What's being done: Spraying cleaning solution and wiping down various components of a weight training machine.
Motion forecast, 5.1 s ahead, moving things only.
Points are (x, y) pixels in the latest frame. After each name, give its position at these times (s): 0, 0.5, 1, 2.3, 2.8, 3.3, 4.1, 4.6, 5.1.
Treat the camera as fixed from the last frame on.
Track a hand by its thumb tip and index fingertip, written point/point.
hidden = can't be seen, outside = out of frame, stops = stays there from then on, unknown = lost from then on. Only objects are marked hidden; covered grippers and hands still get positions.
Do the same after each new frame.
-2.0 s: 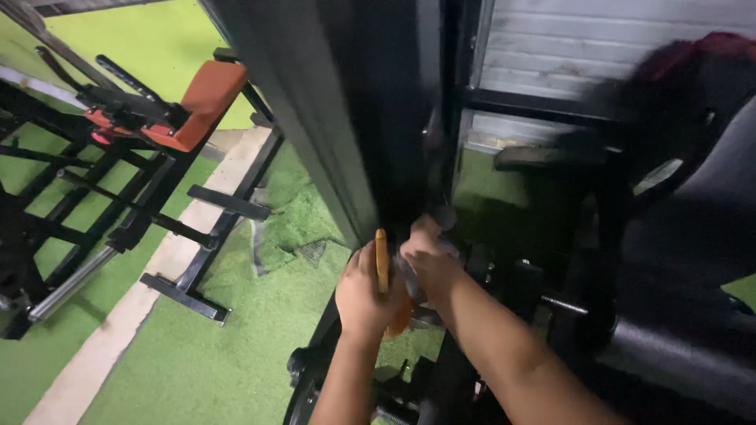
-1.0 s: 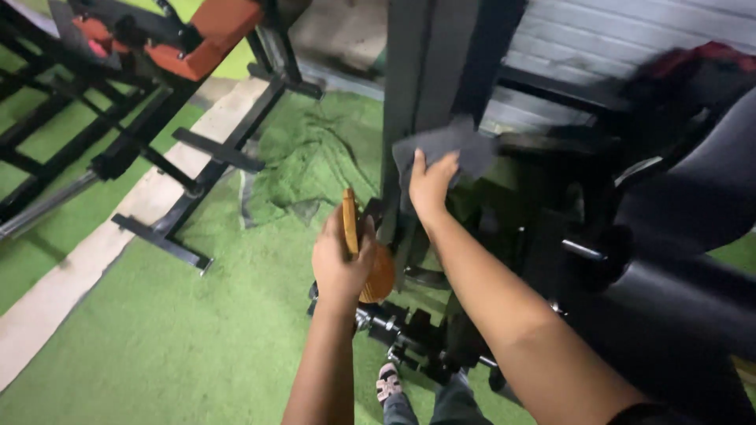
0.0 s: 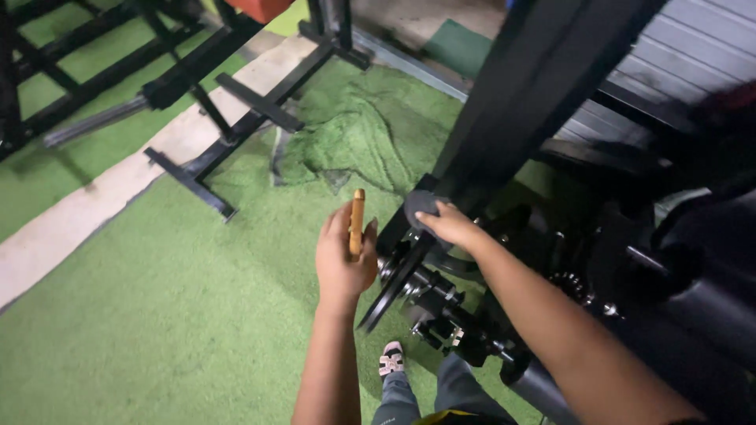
golden orange spray bottle: (358, 238) (338, 290) (355, 404) outside outside (58, 360) (104, 115) (142, 22) outside
dark grey cleaning cloth: (422, 209) (414, 247) (390, 341) outside (173, 424) (166, 285) (220, 123) (288, 50) outside
left hand: (373, 224)/(355, 203) (348, 291)/(334, 258) (364, 379)/(340, 355) outside outside (74, 335)/(69, 291) (121, 95)/(126, 63) (162, 10)/outside outside
right hand: (417, 218)/(426, 207) (384, 292)/(386, 261) (395, 349)/(390, 321) outside (266, 321)/(266, 311) (243, 261)/(233, 231) (272, 136)/(275, 136) (304, 45)/(312, 33) outside

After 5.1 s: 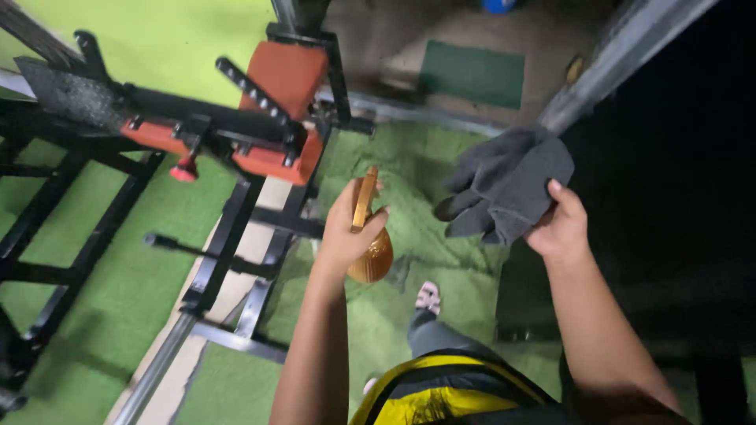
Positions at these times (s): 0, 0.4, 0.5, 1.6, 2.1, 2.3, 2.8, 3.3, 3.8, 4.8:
golden orange spray bottle: (367, 233) (388, 136) (382, 128) (333, 42) (346, 43) (350, 44) (338, 31) (331, 27) (314, 23) (310, 58)
dark grey cleaning cloth: (509, 187) (511, 96) (510, 86) outside outside outside outside (318, 1) (316, 30) (303, 32)
left hand: (386, 212)/(376, 183) (397, 114)/(383, 97) (390, 106)/(377, 88) (340, 25)/(324, 20) (343, 31)/(331, 35) (341, 30)/(335, 37) (326, 16)/(320, 26) (320, 11)/(316, 21) (307, 17)/(296, 17) (293, 49)/(276, 60)
right hand: (553, 182)/(530, 159) (554, 77)/(527, 68) (546, 70)/(521, 60) outside outside outside outside outside (329, 33)/(320, 24) (325, 41)/(313, 34)

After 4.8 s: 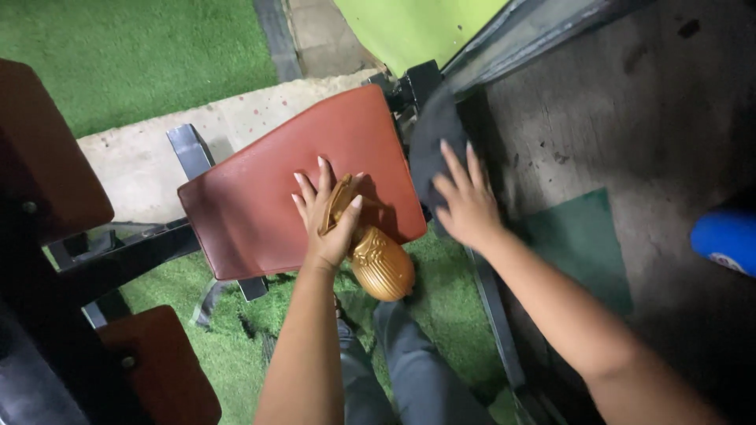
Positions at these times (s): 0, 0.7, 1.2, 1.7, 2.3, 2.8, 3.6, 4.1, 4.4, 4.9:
golden orange spray bottle: (369, 246) (374, 249) (431, 262) (442, 264) (452, 253) (457, 261) (346, 268) (300, 255) (299, 263) (301, 263)
dark grey cleaning cloth: (436, 153) (464, 183) (470, 194) (462, 197) (464, 161) (436, 82) (423, 156) (408, 164) (409, 201) (366, 106)
left hand: (364, 200)/(334, 162) (375, 204)/(352, 171) (449, 259)/(447, 232) (457, 249)/(453, 221) (460, 229)/(457, 198) (462, 231)/(461, 208) (352, 244)/(340, 215) (310, 230)/(292, 202) (302, 233)/(292, 208) (297, 238)/(291, 214)
right hand: (440, 208)/(439, 182) (456, 215)/(478, 181) (469, 190)/(487, 179) (467, 204)/(472, 192) (465, 179)/(469, 158) (417, 111)/(439, 72) (428, 183)/(435, 144) (381, 200)/(404, 172) (389, 249)/(391, 222) (337, 121)/(362, 80)

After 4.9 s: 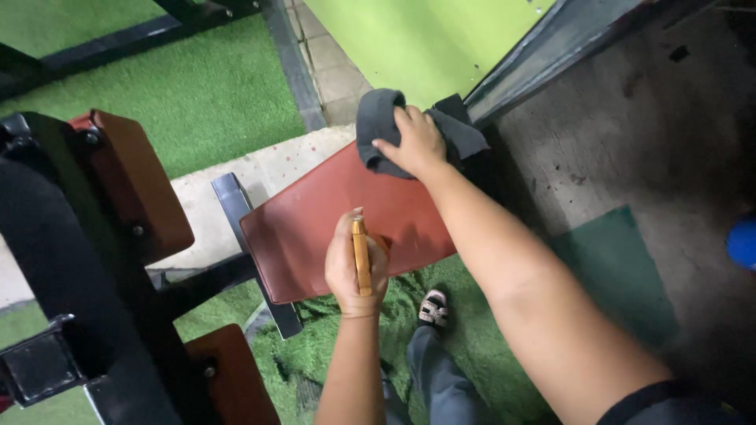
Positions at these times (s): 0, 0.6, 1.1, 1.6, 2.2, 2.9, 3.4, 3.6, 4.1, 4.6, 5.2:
golden orange spray bottle: (367, 254) (361, 256) (361, 259) (315, 341) (281, 354) (324, 300) (328, 297) (332, 299) (346, 287) (334, 332) (319, 334)
dark grey cleaning cloth: (402, 132) (438, 203) (417, 189) (435, 210) (290, 258) (303, 191) (352, 147) (418, 120) (413, 165) (292, 212) (278, 235)
left hand: (362, 233)/(358, 212) (358, 232)/(350, 209) (358, 242)/(348, 211) (315, 309)/(297, 294) (292, 340)/(265, 326) (318, 277)/(302, 264) (320, 275)/(298, 258) (323, 273)/(302, 253) (340, 264)/(315, 246) (344, 316)/(323, 308) (324, 321)/(296, 305)
right hand: (377, 146)/(396, 111) (420, 252)/(426, 226) (411, 226)/(424, 195) (431, 252)/(433, 230) (315, 312)/(277, 299) (310, 230)/(287, 208) (337, 138)/(335, 123) (401, 102)/(401, 91) (402, 221)/(395, 190) (280, 265)/(255, 222) (292, 280)/(269, 276)

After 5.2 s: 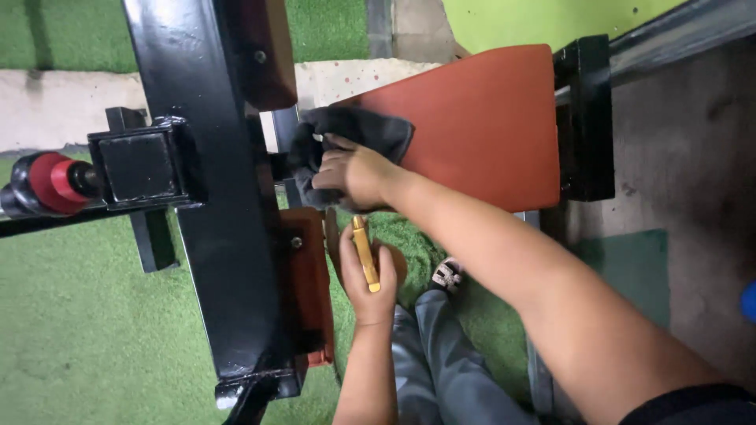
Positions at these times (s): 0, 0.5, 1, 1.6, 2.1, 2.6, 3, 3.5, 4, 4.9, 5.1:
golden orange spray bottle: (373, 260) (406, 252) (430, 259) (514, 245) (560, 227) (548, 214) (558, 206) (555, 207) (561, 227) (609, 287) (611, 286)
dark grey cleaning cloth: (345, 146) (536, 135) (514, 175) (550, 250) (583, 180) (584, 192) (537, 181) (547, 158) (615, 145) (602, 183) (600, 174)
left hand: (381, 248)/(356, 223) (413, 240)/(396, 212) (437, 253)/(434, 221) (518, 246)/(520, 213) (568, 221)/(566, 200) (549, 204)/(551, 188) (562, 191)/(553, 180) (559, 195)/(551, 183) (562, 222)/(566, 201) (614, 279)/(640, 251) (613, 273)/(640, 240)
right hand: (346, 199)/(323, 187) (495, 188)/(504, 154) (490, 228)/(494, 205) (582, 261)/(567, 252) (612, 176)/(592, 164) (602, 175)/(587, 161) (545, 165)/(535, 158) (575, 152)/(568, 143) (588, 179)/(615, 154) (588, 226)/(597, 197) (566, 214)/(582, 182)

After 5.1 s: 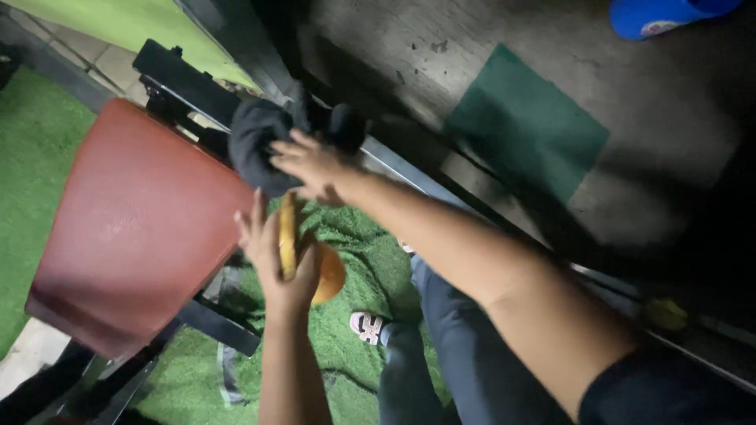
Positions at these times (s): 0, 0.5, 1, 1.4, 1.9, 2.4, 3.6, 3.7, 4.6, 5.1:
golden orange spray bottle: (308, 256) (235, 318) outside outside outside outside outside outside outside outside
dark grey cleaning cloth: (279, 139) (197, 138) (126, 188) (197, 303) outside outside outside outside outside outside
left hand: (307, 241)/(287, 202) (225, 299)/(174, 286) (198, 415)/(161, 414) outside outside outside outside outside outside outside
right hand: (295, 191)/(274, 159) (209, 204)/(175, 176) (176, 255)/(123, 250) (200, 330)/(174, 322) outside outside outside outside outside outside

